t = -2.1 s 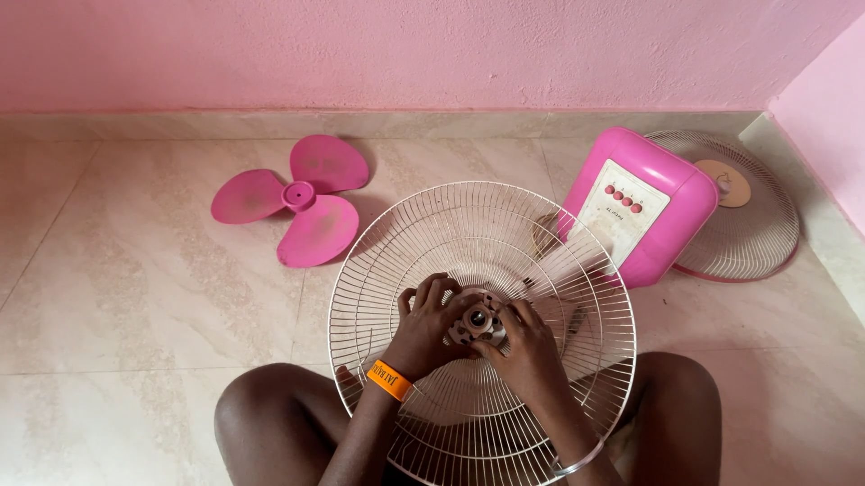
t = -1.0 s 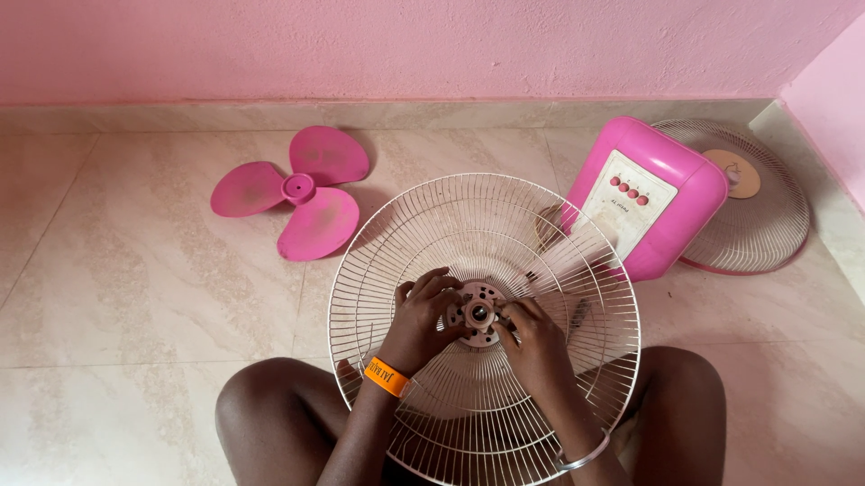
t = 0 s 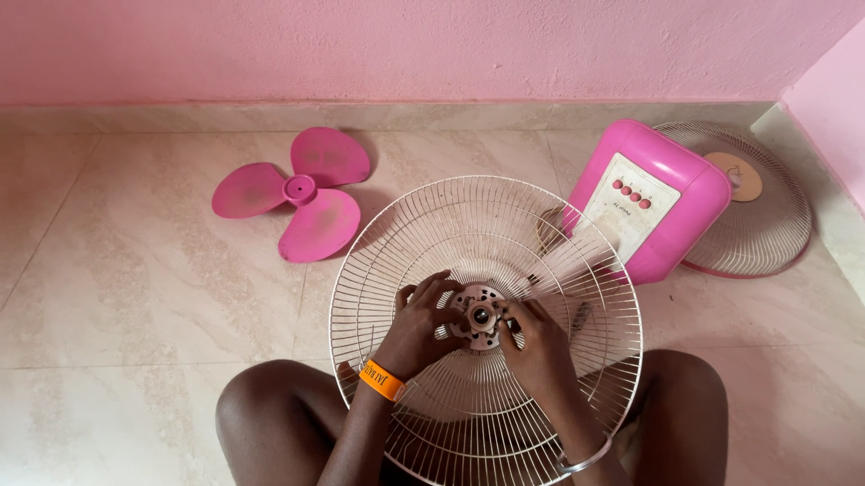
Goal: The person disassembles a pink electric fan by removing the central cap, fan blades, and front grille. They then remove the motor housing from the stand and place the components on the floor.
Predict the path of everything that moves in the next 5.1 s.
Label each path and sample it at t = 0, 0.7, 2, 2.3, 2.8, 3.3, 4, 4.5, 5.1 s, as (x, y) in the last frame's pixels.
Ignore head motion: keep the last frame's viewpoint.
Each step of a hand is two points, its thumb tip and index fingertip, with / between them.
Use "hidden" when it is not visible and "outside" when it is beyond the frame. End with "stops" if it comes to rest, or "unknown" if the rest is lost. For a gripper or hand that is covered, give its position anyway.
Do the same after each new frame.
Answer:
left hand: (468, 350)/(464, 329) (465, 336)/(469, 302) (479, 340)/(465, 305) (476, 347)/(463, 315) (473, 335)/(473, 297) (473, 334)/(473, 302) (480, 337)/(476, 295) (492, 346)/(471, 303) (458, 333)/(469, 298)
right hand: (498, 326)/(499, 307) (480, 341)/(499, 314) (495, 326)/(495, 301) (499, 323)/(499, 304) (490, 340)/(496, 302) (496, 331)/(497, 304) (499, 329)/(499, 304) (503, 323)/(499, 308) (479, 350)/(495, 307)

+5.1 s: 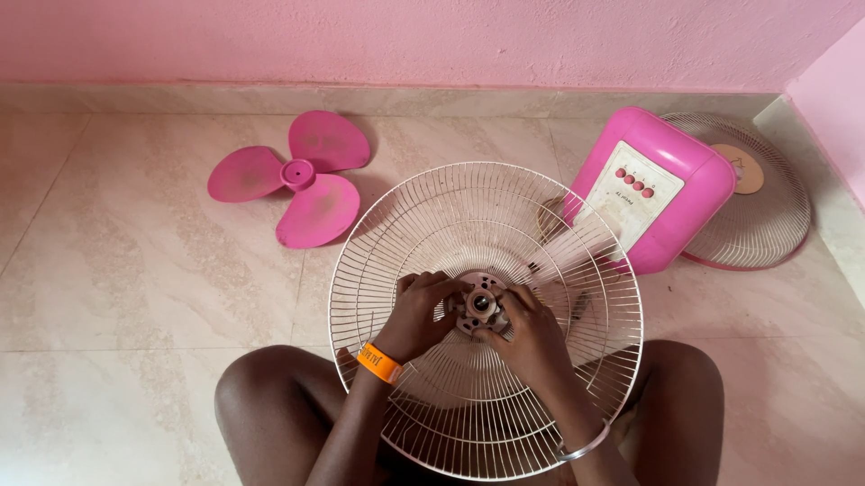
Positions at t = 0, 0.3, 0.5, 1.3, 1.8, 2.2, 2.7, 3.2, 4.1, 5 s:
left hand: (459, 319)/(471, 284) (447, 313)/(476, 280) (460, 316)/(473, 286) (477, 331)/(461, 296) (470, 320)/(466, 306) (485, 331)/(466, 296) (489, 329)/(475, 289) (489, 330)/(475, 285) (487, 328)/(467, 289) (475, 327)/(464, 288)
right hand: (480, 336)/(497, 293) (482, 327)/(495, 292) (487, 330)/(490, 286) (497, 313)/(493, 288) (498, 310)/(495, 294) (497, 314)/(489, 285) (498, 319)/(486, 282) (503, 314)/(492, 279) (490, 334)/(500, 296) (490, 324)/(498, 297)

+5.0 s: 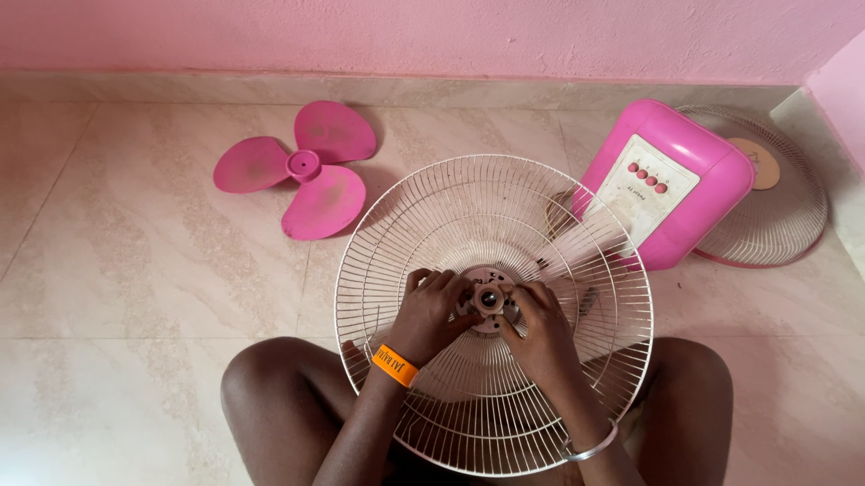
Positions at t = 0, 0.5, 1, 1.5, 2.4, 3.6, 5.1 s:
right hand: (496, 320)/(506, 292) (500, 314)/(504, 288) (498, 316)/(500, 279) (495, 318)/(501, 276) (504, 310)/(499, 280) (502, 309)/(494, 270) (506, 312)/(501, 284)

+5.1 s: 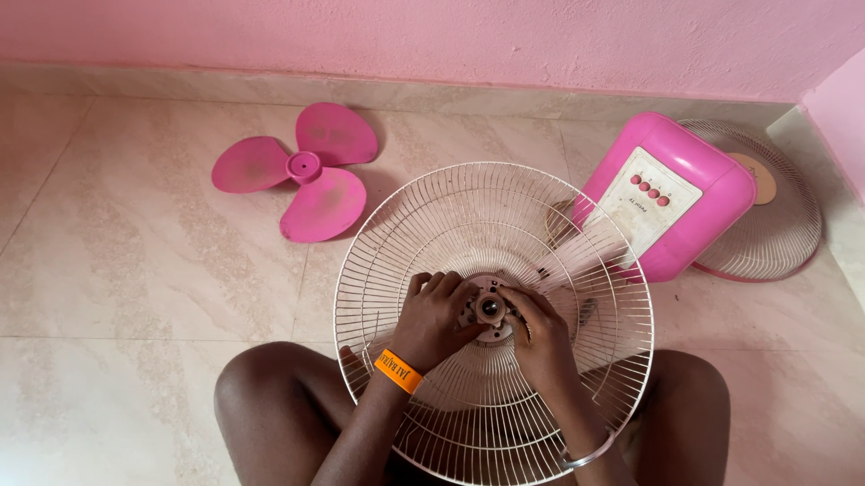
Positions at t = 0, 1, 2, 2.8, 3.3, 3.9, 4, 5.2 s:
left hand: (487, 333)/(476, 288) (496, 334)/(475, 289) (472, 322)/(476, 292) (482, 324)/(478, 292) (480, 324)/(479, 293) (491, 325)/(485, 284) (495, 326)/(487, 281) (496, 338)/(483, 304)
right hand: (505, 317)/(500, 289) (494, 324)/(507, 298) (495, 327)/(503, 286) (506, 324)/(511, 285) (487, 327)/(507, 289) (505, 321)/(499, 286) (506, 320)/(499, 284) (505, 334)/(514, 290)

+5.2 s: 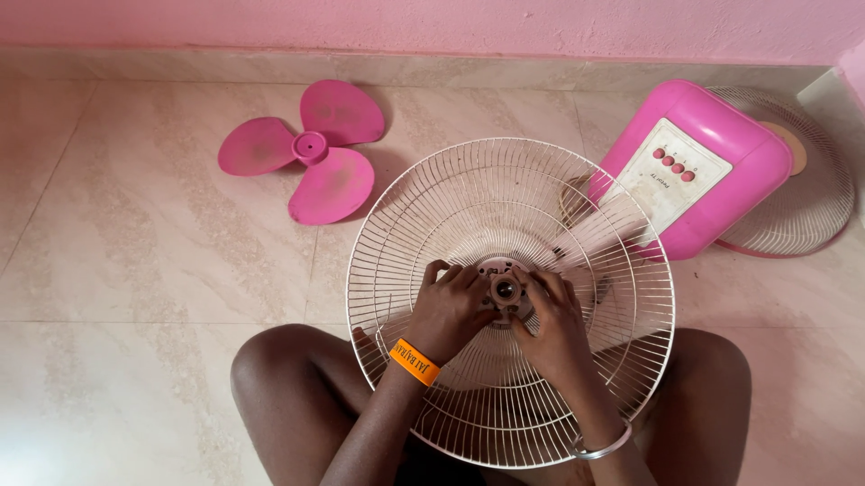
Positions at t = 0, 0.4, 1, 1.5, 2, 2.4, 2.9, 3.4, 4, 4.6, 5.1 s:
white plastic lock nut: (506, 289) (504, 289) (503, 289) (503, 285) (501, 282) (500, 276) (471, 271) (423, 199) (329, 91) (287, 108) (289, 115)
left hand: (500, 320)/(487, 287) (493, 310)/(492, 263) (507, 316)/(492, 274) (502, 313)/(495, 266) (498, 306)/(491, 258) (497, 304)/(487, 264) (466, 299)/(458, 257) (413, 221)/(401, 181) (316, 100)/(308, 69) (276, 111)/(264, 89) (279, 120)/(268, 102)
right hand: (510, 316)/(518, 271) (516, 305)/(519, 268) (520, 295)/(517, 269) (518, 300)/(518, 273) (518, 296)/(516, 274) (516, 292)/(516, 274) (491, 290)/(492, 256) (441, 212)/(435, 187) (342, 92)/(336, 62) (285, 101)/(286, 94) (288, 111)/(287, 102)

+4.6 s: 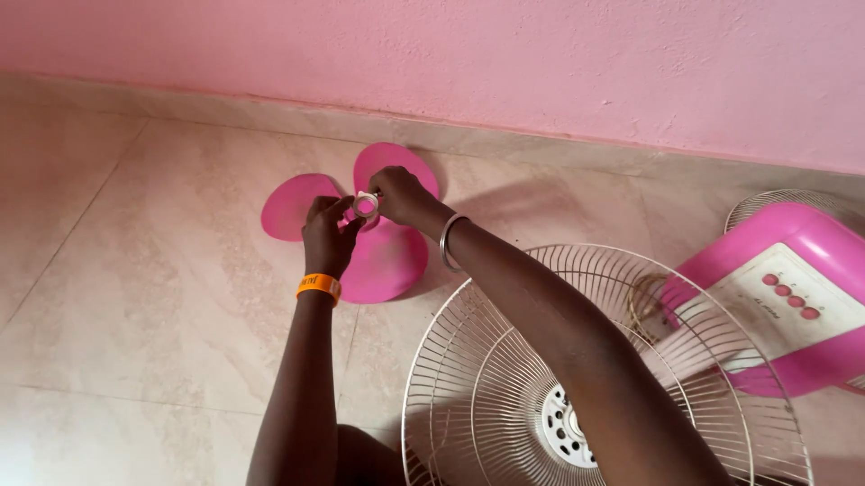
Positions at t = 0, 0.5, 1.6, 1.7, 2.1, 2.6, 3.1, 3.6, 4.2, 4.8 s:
white wire rear fan grille: (581, 424) (581, 424) (581, 424) (581, 424) (581, 424) (581, 424) (581, 424) (581, 424) (565, 424) (562, 417)
left hand: (362, 219)/(352, 197) (358, 220)/(350, 202) (368, 227)/(348, 201) (369, 227)/(349, 201) (375, 224)/(356, 198) (419, 225)/(409, 197) (517, 300)/(520, 281) (480, 373)/(476, 341) (426, 317)/(444, 317) (430, 336)/(461, 329)
right hand: (370, 206)/(371, 199) (365, 208)/(365, 199) (373, 206)/(368, 189) (376, 206)/(370, 185) (380, 201)/(370, 187) (406, 192)/(403, 187) (537, 316)/(530, 292) (756, 480)/(792, 443) (737, 476)/(746, 434) (719, 471)/(715, 419)

